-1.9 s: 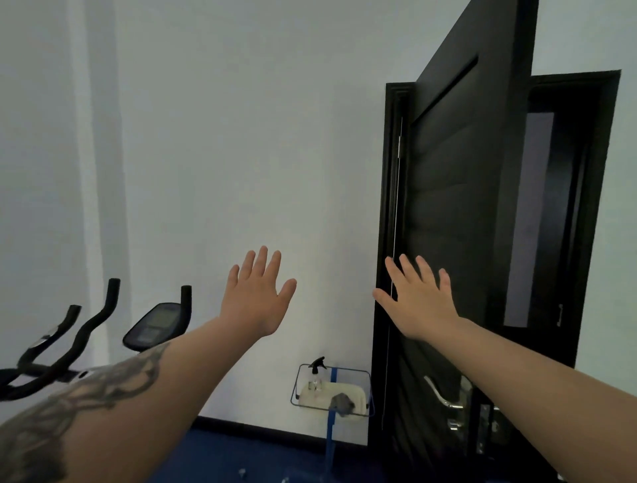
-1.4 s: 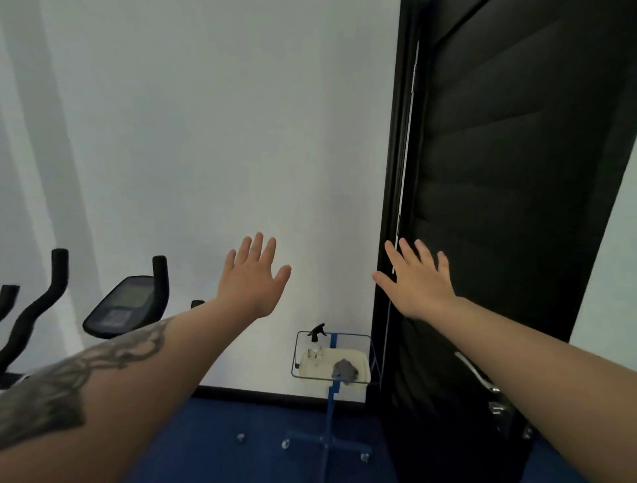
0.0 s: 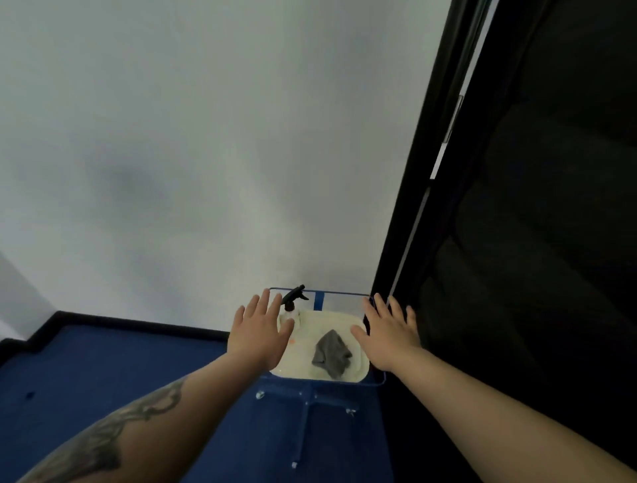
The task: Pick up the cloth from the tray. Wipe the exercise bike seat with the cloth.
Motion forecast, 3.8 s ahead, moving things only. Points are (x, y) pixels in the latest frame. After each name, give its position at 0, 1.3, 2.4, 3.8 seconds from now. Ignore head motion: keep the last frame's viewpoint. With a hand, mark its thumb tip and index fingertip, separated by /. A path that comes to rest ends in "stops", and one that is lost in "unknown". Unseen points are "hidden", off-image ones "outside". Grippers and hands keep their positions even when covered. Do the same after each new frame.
gray cloth: (332, 354) (325, 347) (270, 223) hidden
left hand: (289, 314)/(277, 287) (301, 353)/(294, 341) (207, 215)/(188, 194) unknown
right hand: (352, 319)/(366, 291) (324, 361)/(330, 338) (271, 233)/(266, 216) unknown

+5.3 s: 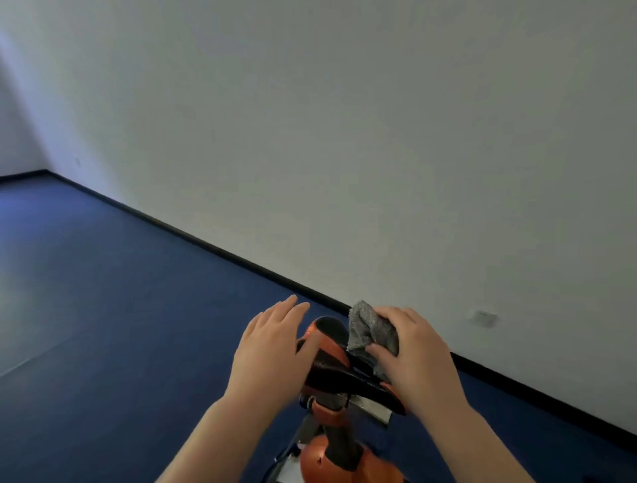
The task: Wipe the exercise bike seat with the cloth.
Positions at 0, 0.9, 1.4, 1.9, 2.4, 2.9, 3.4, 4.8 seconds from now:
gray cloth: (369, 334) (376, 379) (369, 386) (351, 377) (321, 363) (312, 348) (315, 357) (358, 380)
left hand: (318, 323)/(308, 291) (322, 369)/(322, 342) (329, 385)/(322, 353) (313, 384)/(300, 352) (311, 376)/(299, 343) (291, 362)/(291, 343) (292, 352)/(295, 339) (332, 373)/(337, 354)
right hand: (367, 347)/(370, 311) (372, 397)/(377, 365) (378, 410)/(370, 381) (352, 395)/(351, 371) (327, 381)/(314, 350) (297, 372)/(295, 346) (311, 378)/(302, 359) (361, 388)/(360, 365)

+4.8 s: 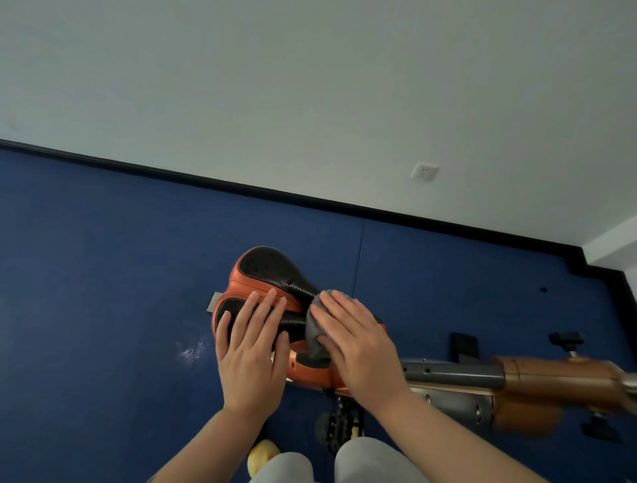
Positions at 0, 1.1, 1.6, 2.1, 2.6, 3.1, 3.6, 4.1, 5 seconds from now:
gray cloth: (318, 327) (320, 320) (305, 314) (317, 314) (306, 304) (258, 272) (247, 270) (295, 290) (316, 313)
left hand: (282, 330)/(283, 300) (280, 322)/(273, 291) (282, 324)/(273, 295) (247, 296)/(241, 269) (245, 295)/(236, 268) (243, 297)/(233, 270) (235, 299)/(230, 273) (231, 297)/(231, 273) (238, 323)/(223, 291)
right hand: (324, 335)/(317, 305) (323, 312)/(317, 280) (304, 290)/(302, 261) (318, 305)/(314, 274) (304, 271)/(295, 259) (258, 258)/(238, 241) (235, 281)/(227, 257) (298, 300)/(278, 268) (326, 339)/(312, 300)

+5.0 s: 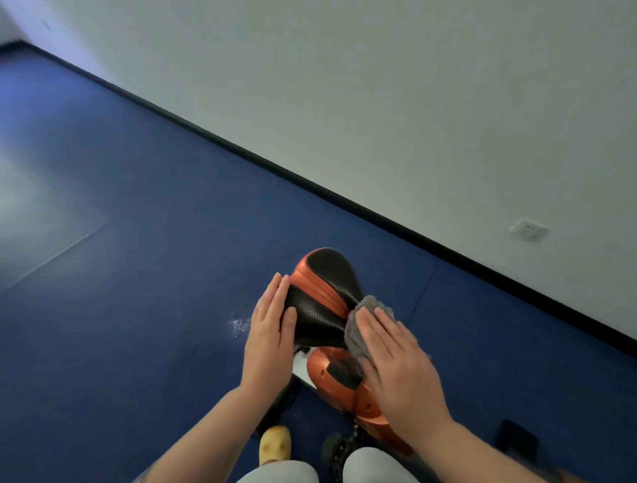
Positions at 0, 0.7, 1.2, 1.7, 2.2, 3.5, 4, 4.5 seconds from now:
gray cloth: (362, 327) (309, 311) (367, 341) (399, 358) (349, 320) (322, 278) (347, 294) (369, 321)
left hand: (291, 307)/(288, 275) (266, 298)/(280, 280) (322, 292)/(332, 266) (328, 288)/(335, 268) (302, 281)/(308, 266) (293, 304)/(272, 275) (307, 273)/(315, 248) (319, 281)/(331, 256)
right hand: (363, 355)/(362, 314) (283, 339)/(280, 303) (368, 353)/(383, 318) (408, 335)/(400, 343) (351, 289)/(358, 287) (292, 253)/(298, 262) (344, 271)/(351, 267) (380, 302)/(379, 318)

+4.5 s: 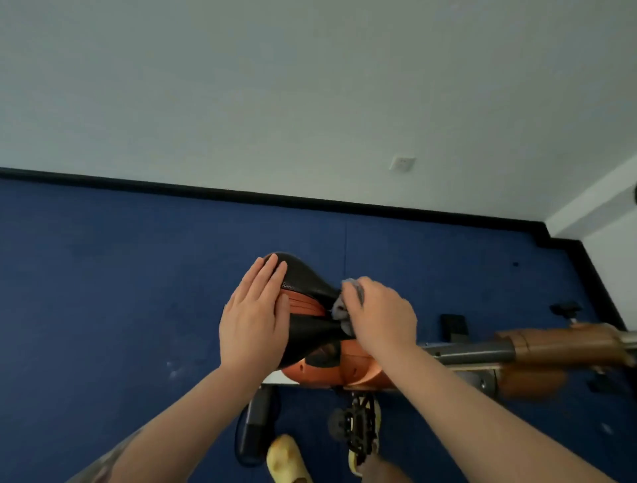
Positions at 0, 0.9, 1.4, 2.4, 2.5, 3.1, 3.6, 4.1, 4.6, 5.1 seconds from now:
gray cloth: (344, 306) (362, 323) (363, 316) (321, 320) (335, 318) (327, 322) (309, 333) (294, 330) (290, 333) (289, 341)
left hand: (282, 293)/(282, 262) (277, 292)/(283, 265) (281, 292)/(285, 262) (276, 289)/(295, 260) (274, 287)/(293, 260) (303, 273)/(316, 268) (312, 276)/(334, 280) (311, 274)/(332, 278) (310, 273)/(330, 279) (305, 283)/(334, 285)
right hand: (348, 283)/(351, 297) (374, 307)/(372, 291) (376, 310)/(420, 321) (344, 315)/(355, 329) (357, 317)/(361, 329) (347, 313)/(381, 332) (330, 320)/(353, 326) (313, 314)/(336, 322) (310, 320)/(323, 326) (313, 342)/(314, 342)

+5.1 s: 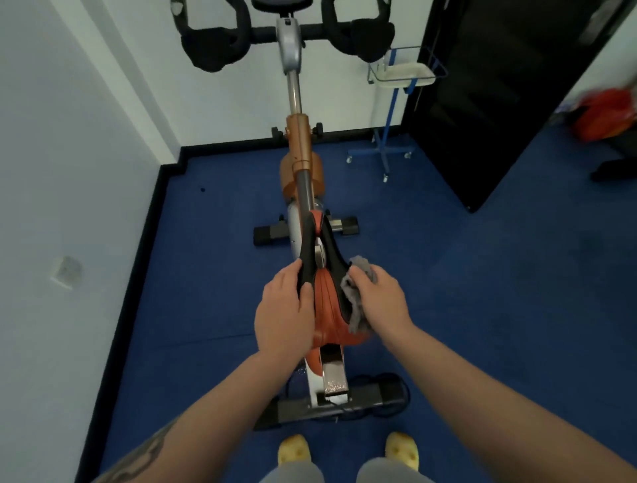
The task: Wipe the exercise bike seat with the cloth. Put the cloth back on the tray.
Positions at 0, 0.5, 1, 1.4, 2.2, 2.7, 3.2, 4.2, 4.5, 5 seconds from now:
gray cloth: (355, 292) (352, 315) (350, 321) (340, 328) (328, 324) (326, 321) (342, 326) (393, 316) (485, 276) outside
left hand: (305, 283)/(300, 259) (322, 277)/(341, 260) (321, 278)/(341, 261) (321, 279)/(341, 261) (325, 283)/(350, 260) (327, 281)/(350, 259) (321, 274)/(333, 254) (323, 292)/(324, 261) (380, 240)/(379, 210) (592, 91)/(577, 58)
right hand: (355, 265)/(350, 271) (363, 296)/(376, 288) (349, 311)/(387, 293) (346, 316)/(389, 319) (345, 329)/(375, 346) (340, 315)/(377, 344) (349, 305)/(395, 307) (378, 316)/(386, 289) (469, 275)/(473, 252) outside

